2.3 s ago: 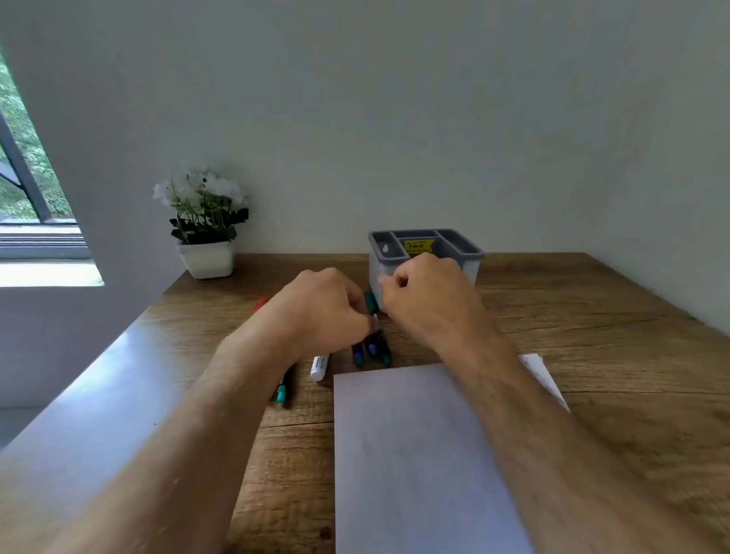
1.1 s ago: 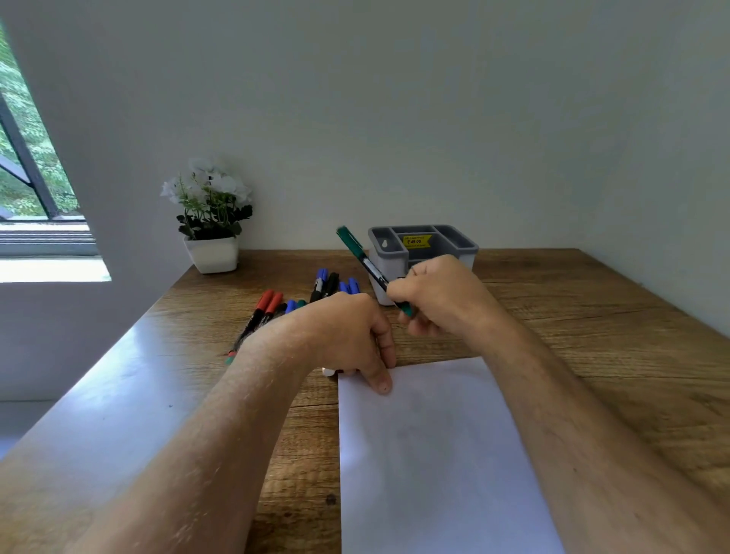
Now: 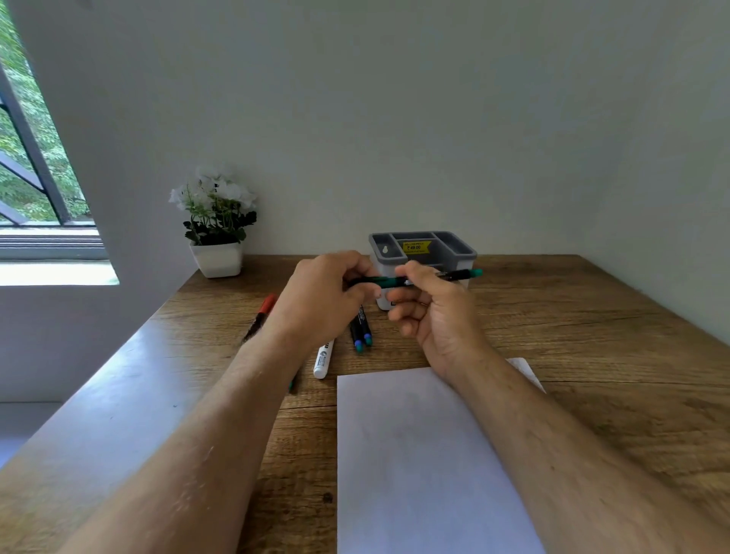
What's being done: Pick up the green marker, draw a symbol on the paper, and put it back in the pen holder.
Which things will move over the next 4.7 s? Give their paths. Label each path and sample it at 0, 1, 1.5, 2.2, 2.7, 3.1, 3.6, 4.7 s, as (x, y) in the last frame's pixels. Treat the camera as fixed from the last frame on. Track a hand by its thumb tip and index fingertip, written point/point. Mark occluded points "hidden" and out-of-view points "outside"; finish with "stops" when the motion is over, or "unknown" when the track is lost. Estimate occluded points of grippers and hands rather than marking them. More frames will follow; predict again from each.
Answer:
green marker: (415, 279) (406, 263) (391, 300) (395, 288) (435, 276) (468, 325) (474, 321) (413, 324)
green marker cap: (367, 282) (355, 255) (364, 254) (318, 251) (401, 351) (404, 347) hidden hidden
left hand: (378, 281)/(383, 272) (363, 255)/(366, 249) (358, 262)/(374, 230) (315, 233)/(327, 214) (422, 391)/(433, 368) (437, 380)/(442, 361) (389, 363)/(388, 348) (368, 357)/(391, 336)
right hand: (411, 264)/(393, 274) (408, 260)/(387, 255) (375, 281)/(363, 286) (398, 264)/(377, 302) (438, 271)/(410, 273) (474, 307)/(448, 280) (430, 289)/(414, 313) (367, 347)/(381, 356)

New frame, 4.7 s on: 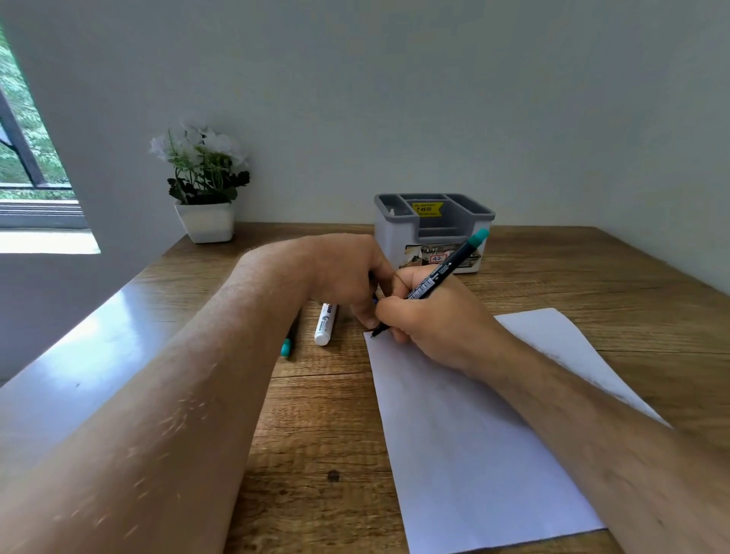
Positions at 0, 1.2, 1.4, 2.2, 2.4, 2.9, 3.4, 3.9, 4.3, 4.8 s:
green marker: (431, 281) (425, 284) (427, 283) (467, 268) (510, 215) (506, 239) (479, 231) (467, 226) (442, 216) (412, 215)
green marker cap: hidden hidden hidden hidden hidden (384, 256) (375, 207) (388, 211) (384, 204) (368, 203)
left hand: (375, 325)/(400, 303) (371, 321)/(403, 304) (373, 325)/(403, 306) (378, 332)/(408, 301) (379, 331)/(414, 317) (397, 278)/(425, 269) (366, 197)/(376, 182) (376, 198)/(389, 188) (373, 184)/(369, 194) (352, 194)/(341, 192)
right hand: (375, 310)/(391, 321) (370, 313)/(388, 324) (373, 313)/(393, 321) (401, 282)/(421, 294) (437, 220)/(447, 222) (437, 228)/(447, 221) (451, 213)/(436, 213) (438, 208)/(428, 213) (419, 212)/(409, 198) (421, 212)/(422, 207)

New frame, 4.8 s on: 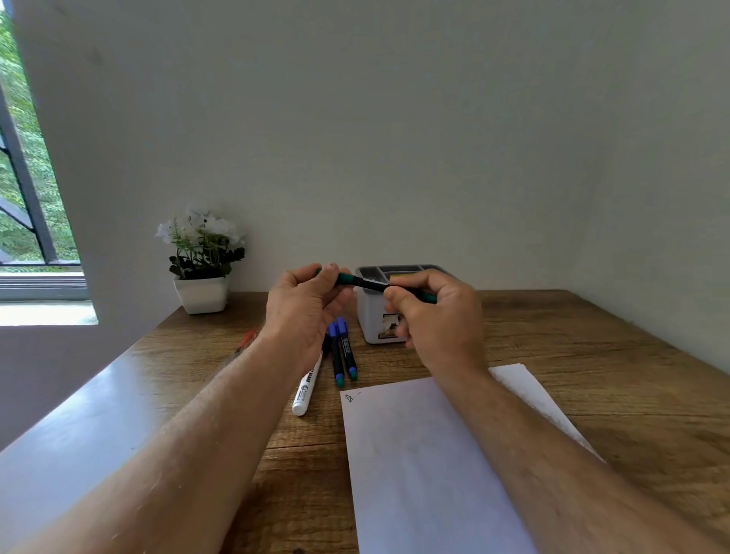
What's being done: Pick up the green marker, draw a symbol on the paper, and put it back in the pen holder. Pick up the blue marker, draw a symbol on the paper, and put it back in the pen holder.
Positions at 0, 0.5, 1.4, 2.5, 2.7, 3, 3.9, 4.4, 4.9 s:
green marker: (386, 288) (374, 285) (358, 241) (360, 259) stops
green marker cap: (346, 279) (340, 271) (343, 207) (359, 249) stops
blue marker: (347, 348) (347, 348) (347, 348) (347, 348) (347, 348) (347, 348) (351, 307) (396, 246) (422, 249)
blue marker cap: (341, 326) (341, 326) (341, 326) (341, 326) (341, 326) (344, 320) (351, 307) (395, 209) (410, 232)
left hand: (332, 270)/(324, 268) (337, 266)/(323, 255) (359, 221)/(335, 187) (367, 285)/(339, 270) (349, 305)/(336, 307) (374, 336)/(343, 330) (359, 323)/(337, 320) (406, 257)/(397, 277) (388, 249)/(391, 252)
right hand: (392, 286)/(394, 281) (387, 281)/(390, 290) (417, 295)/(422, 272) (415, 316)/(448, 268) (422, 302)/(447, 267) (415, 302)/(429, 271) (407, 302)/(413, 281) (423, 256)/(394, 262) (415, 259)/(407, 244)

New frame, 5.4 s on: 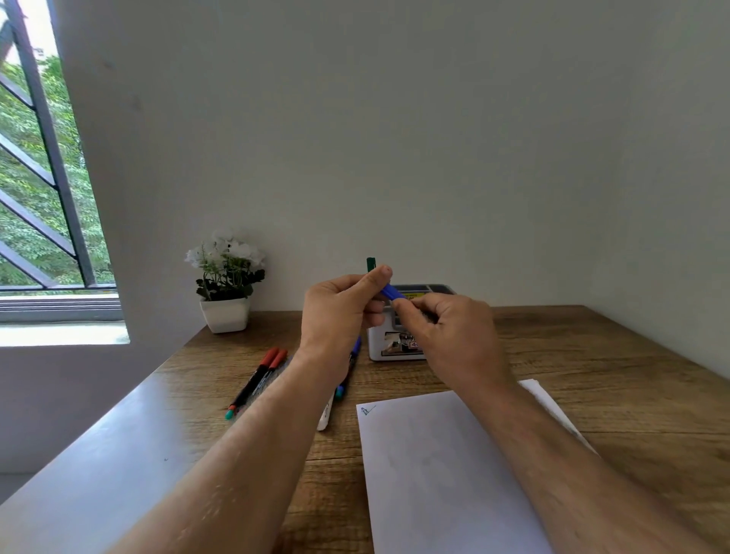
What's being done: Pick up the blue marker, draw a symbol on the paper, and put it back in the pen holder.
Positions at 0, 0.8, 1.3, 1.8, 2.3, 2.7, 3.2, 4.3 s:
blue marker: (408, 306) (435, 284) (433, 311) (438, 363) (414, 375) (410, 378) (410, 378) (415, 372)
left hand: (387, 269)/(389, 283) (365, 313)/(399, 315) (411, 423)/(405, 405) (390, 413)/(400, 399) (381, 411)/(393, 393) (376, 409)/(387, 391) (378, 411)/(391, 389) (373, 409)/(388, 399)
right hand: (396, 298)/(399, 312) (438, 281)/(434, 266) (441, 305)/(430, 294) (395, 369)/(392, 390) (381, 396)/(388, 400) (378, 394)/(389, 402) (377, 395)/(389, 403) (378, 389)/(396, 395)

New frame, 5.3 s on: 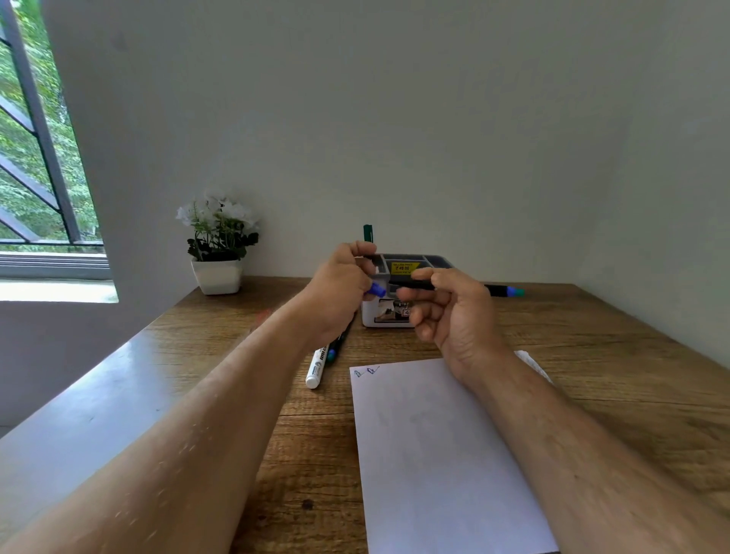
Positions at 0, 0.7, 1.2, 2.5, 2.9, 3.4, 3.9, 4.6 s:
blue marker: (454, 288) (444, 284) (429, 279) (393, 237) (431, 221) (433, 245) (435, 254) (435, 254)
blue marker cap: (376, 290) (373, 274) (383, 270) (364, 206) (423, 188) (431, 235) (435, 250) (435, 250)
blue marker: (339, 339) (339, 339) (339, 339) (339, 339) (339, 339) (339, 339) (339, 339) (347, 324)
left hand: (360, 286)/(377, 251) (360, 274)/(356, 242) (375, 266)/(362, 240) (381, 220)/(355, 192) (434, 202)/(420, 176) (443, 242)/(421, 211) (378, 233)/(362, 226) (357, 310)/(341, 305)
right hand: (426, 276)/(415, 277) (424, 273)/(425, 279) (410, 276)/(412, 268) (461, 267)/(448, 265) (460, 273)/(462, 256) (459, 275)/(459, 255) (451, 279)/(443, 266) (435, 281)/(430, 265)

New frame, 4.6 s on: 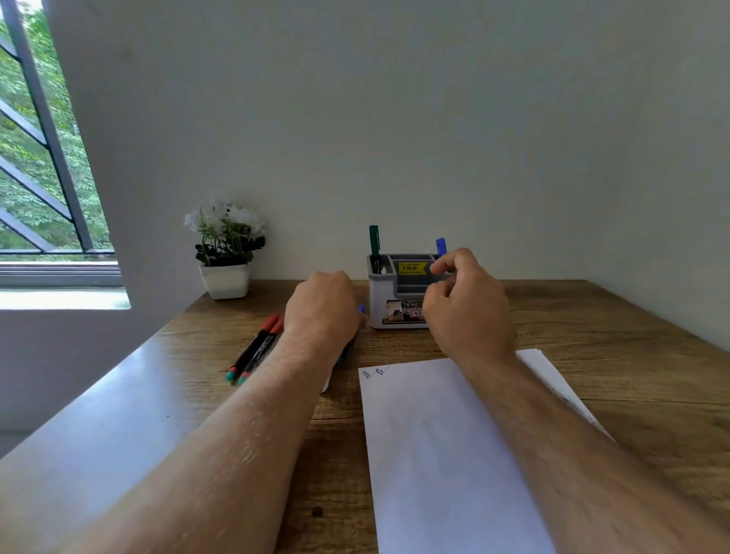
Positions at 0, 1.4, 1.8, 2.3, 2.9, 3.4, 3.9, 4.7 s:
blue marker: (355, 326) (394, 265) (398, 277) (413, 285) (413, 278) (435, 259) (449, 258) (467, 310)
blue marker cap: (360, 310) (386, 222) (382, 254) (395, 269) (392, 266) (385, 252) (398, 291) (388, 331)
left hand: (364, 311)/(348, 307) (396, 243)/(399, 259) (380, 220)/(383, 221) (394, 229)/(399, 253) (394, 243)/(388, 260) (379, 261)/(381, 261) (422, 316)/(408, 315) (404, 366)/(399, 356)
right hand: (442, 280)/(437, 264) (405, 273)/(393, 281) (403, 291)/(400, 284) (406, 278)/(396, 284) (403, 272)/(409, 299) (428, 269)/(416, 260) (440, 265)/(451, 229) (424, 305)/(413, 314)

